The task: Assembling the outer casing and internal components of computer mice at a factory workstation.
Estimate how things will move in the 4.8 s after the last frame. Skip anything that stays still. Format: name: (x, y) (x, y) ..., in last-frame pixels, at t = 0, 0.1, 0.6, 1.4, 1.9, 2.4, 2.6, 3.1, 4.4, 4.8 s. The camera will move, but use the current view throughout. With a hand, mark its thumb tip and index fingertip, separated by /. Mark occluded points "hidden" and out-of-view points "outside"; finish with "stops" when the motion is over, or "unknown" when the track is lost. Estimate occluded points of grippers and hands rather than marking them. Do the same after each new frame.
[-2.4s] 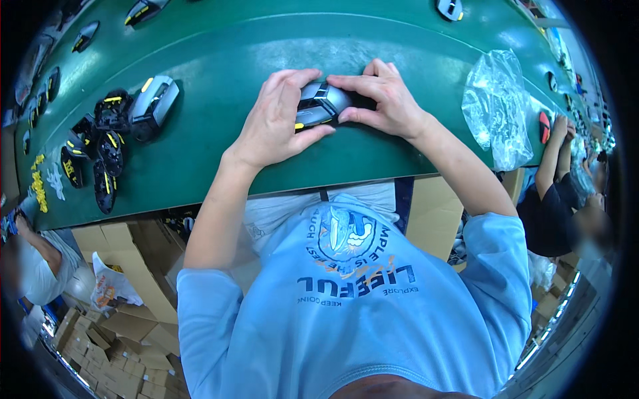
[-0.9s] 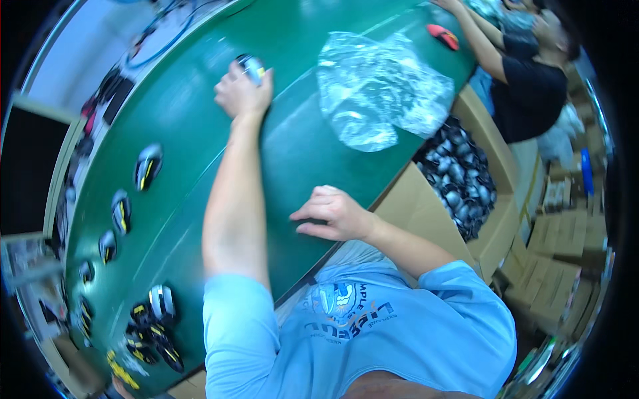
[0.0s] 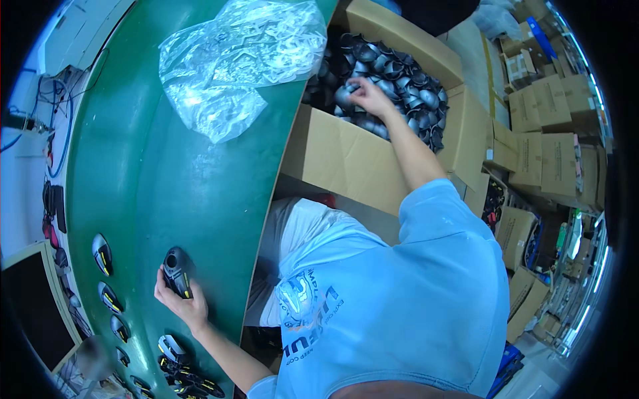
silver and black mouse with yellow buttons: (178, 272) (176, 272) (212, 249) (208, 255) (199, 263) (192, 270) (200, 256) (198, 258) (198, 259) (194, 265)
silver domed mouse cover: (345, 96) (364, 77) (186, 270) (198, 258) (210, 263) (203, 247) (198, 238) (179, 274) (186, 274) (172, 271)
left hand: (189, 281)/(161, 268) (188, 279)/(160, 266) (227, 252)/(196, 236) (225, 253)/(192, 236) (199, 267)/(173, 256) (214, 261)/(182, 253) (223, 253)/(179, 244) (228, 243)/(178, 243) (220, 251)/(182, 243) (153, 230)/(181, 247)
right hand: (348, 98)/(346, 89) (371, 79)/(368, 70) (211, 221)/(217, 219) (210, 235)/(199, 237) (198, 272)/(198, 253) (194, 259)/(183, 258) (196, 230)/(201, 236) (210, 239)/(192, 235) (226, 242)/(197, 232) (223, 243)/(204, 223)

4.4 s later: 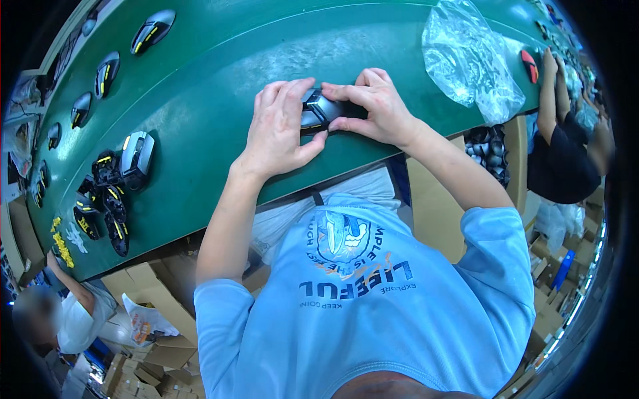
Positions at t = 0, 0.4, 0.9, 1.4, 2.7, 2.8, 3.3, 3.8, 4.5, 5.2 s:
silver and black mouse with yellow buttons: (315, 110) (299, 108) (296, 72) outside stops
silver and black mouse with yellow buttons: (136, 159) (136, 159) (136, 159) (137, 145) (312, 81) (306, 84) (302, 89) (302, 91) (309, 99) (319, 99)
silver domed mouse cover: (333, 106) (326, 88) (316, 66) hidden outside stops
small gray trim strip: hidden hidden hidden hidden hidden hidden hidden (479, 66) (315, 93) (309, 96)
left hand: (317, 127)/(313, 81) (365, 46)/(349, 85) (316, 93)/(310, 51) (155, 137)/(130, 129) (312, 103)/(285, 49) (309, 106)/(279, 53) (294, 104)/(280, 66) (299, 107)/(284, 70) (317, 114)/(313, 79) (305, 107)/(302, 76)
right hand: (335, 128)/(326, 93) (330, 126)/(336, 94) (348, 102)/(350, 62) (348, 102)/(346, 70) (454, 140)/(457, 136) (448, 133)/(448, 130) (500, 127)/(500, 126) (471, 64)/(476, 63) (324, 103)/(326, 94) (321, 126)/(311, 105)

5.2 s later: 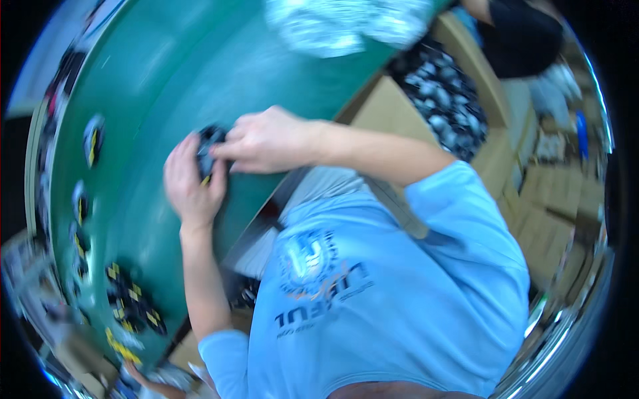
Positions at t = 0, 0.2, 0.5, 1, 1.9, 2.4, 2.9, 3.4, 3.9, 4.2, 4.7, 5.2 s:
silver and black mouse with yellow buttons: (210, 153) (207, 150) (204, 155) (203, 152) (202, 175) (205, 169) (208, 166) (204, 168) (202, 166) (98, 113) stops
silver and black mouse with yellow buttons: (117, 276) (117, 276) (117, 276) (117, 276) (117, 276) (117, 276) (117, 276) (117, 276) (117, 276) (117, 276) (103, 276) (197, 158)
silver domed mouse cover: hidden hidden hidden (419, 69) (201, 158) (200, 130) (216, 154) (211, 155) (207, 155) (103, 100) stops
small gray trim strip: (212, 148) (202, 151) (199, 160) (197, 157) (224, 158) (227, 150) (225, 151) hidden hidden hidden hidden hidden
left hand: (218, 155)/(198, 134) (210, 156)/(187, 135) (206, 163)/(183, 142) (206, 162)/(182, 140) (243, 169)/(203, 142) (239, 165)/(199, 138) (237, 164)/(199, 136) (151, 139)/(197, 159) (230, 165)/(206, 134) (149, 142)/(110, 141) (96, 276)/(96, 274) (201, 128)/(181, 110)
right hand: (237, 164)/(218, 153) (361, 63)/(360, 57) (383, 80)/(393, 77) (425, 72)/(418, 71) (231, 149)/(211, 138) (229, 130)/(203, 101) (249, 154)/(224, 132) (241, 152)/(221, 126) (239, 135)/(214, 94) (241, 120)/(217, 84) (233, 150)/(214, 132) (390, 11)/(391, 8)

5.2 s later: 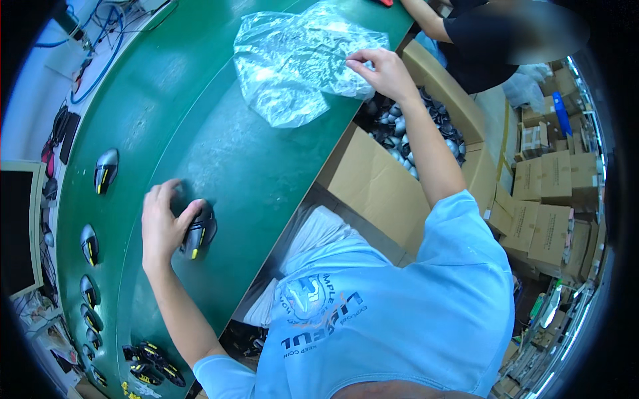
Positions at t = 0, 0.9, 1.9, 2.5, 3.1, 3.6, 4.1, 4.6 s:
silver and black mouse with yellow buttons: (198, 229) (206, 215) (214, 209) (210, 212) (199, 216) (206, 213) (206, 213) (208, 202)
silver domed mouse cover: hidden hidden hidden hidden hidden (348, 129) (276, 250) (251, 262)
small gray trim strip: (347, 62) (210, 190) (207, 209) (211, 207) (200, 214) (200, 213) (200, 212) (207, 190)
left hand: (197, 200)/(177, 185) (225, 225)/(183, 204) (227, 209)/(199, 191) (218, 211)/(196, 196) (205, 219)/(183, 202) (252, 221)/(225, 200) (257, 250)/(234, 238) (227, 204)/(189, 197)
right hand: (350, 60)/(351, 56) (223, 181)/(217, 174) (223, 201)/(213, 195) (236, 214)/(215, 206) (364, 122)/(369, 117) (356, 130)/(353, 123) (285, 263)/(254, 239) (275, 236)/(274, 228)

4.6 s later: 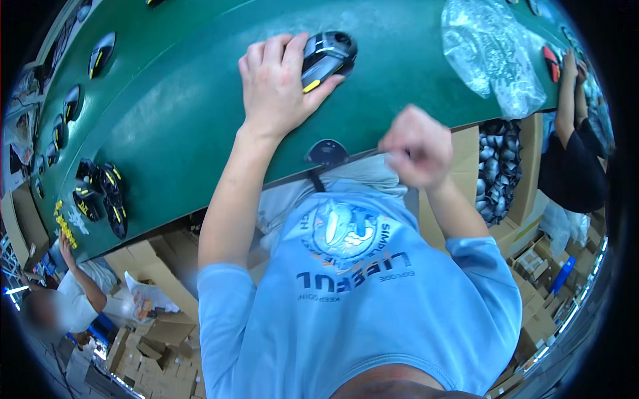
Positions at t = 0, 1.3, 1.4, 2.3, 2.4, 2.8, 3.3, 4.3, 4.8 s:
silver and black mouse with yellow buttons: (323, 61) (313, 91) (312, 91) (316, 93) (317, 93) (325, 87) (304, 81) outside outside
silver and black mouse with yellow buttons: (111, 183) (111, 183) (111, 183) (111, 183) (111, 183) (111, 183) (111, 183) (113, 168) (281, 94)
silver domed mouse cover: (327, 153) (338, 86) (336, 86) (336, 84) (337, 85) (344, 85) (330, 78) outside outside
small gray trim strip: (330, 50) (318, 81) (317, 82) (323, 86) (324, 87) hidden hidden hidden hidden
left hand: (334, 79)/(303, 41) (315, 110)/(309, 63) (315, 109)/(309, 62) (320, 111)/(313, 64) (320, 111)/(313, 64) (347, 77)/(325, 63) (343, 81)/(314, 51) (109, 178)/(105, 178) (311, 59)/(292, 32)
right hand: (376, 148)/(385, 140) (345, 92)/(338, 70) (339, 93)/(333, 72) (347, 107)/(335, 69) (348, 107)/(336, 68) (344, 110)/(334, 67) (334, 103)/(329, 46) (344, 84)/(339, 56) (505, 56)/(504, 54)

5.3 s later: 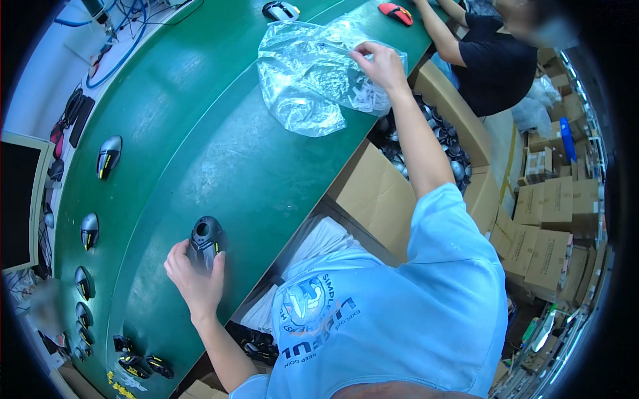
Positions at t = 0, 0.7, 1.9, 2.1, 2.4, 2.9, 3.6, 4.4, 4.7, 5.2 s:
silver domed mouse cover: hidden hidden hidden hidden hidden (414, 166) (251, 233) (211, 217) (217, 224) (222, 223)
small gray trim strip: (350, 53) (207, 237) (211, 234) (211, 234) (206, 237) (199, 242) (200, 239) (201, 236) (210, 234) (214, 233)
left hand: (218, 257)/(186, 240) (228, 244)/(197, 226) (232, 245)/(210, 233) (226, 243)/(208, 232) (211, 249)/(195, 237) (201, 249)/(185, 234) (250, 251)/(261, 233) (216, 242)/(176, 236) (231, 245)/(196, 230) (233, 248)/(198, 230)
right hand: (348, 53)/(355, 48) (211, 222)/(207, 218) (228, 225)/(209, 219) (225, 226)/(215, 219) (219, 249)/(202, 234) (414, 161)/(417, 154) (268, 237)/(266, 234) (225, 224)/(194, 204) (233, 230)/(201, 218) (242, 230)/(211, 216)

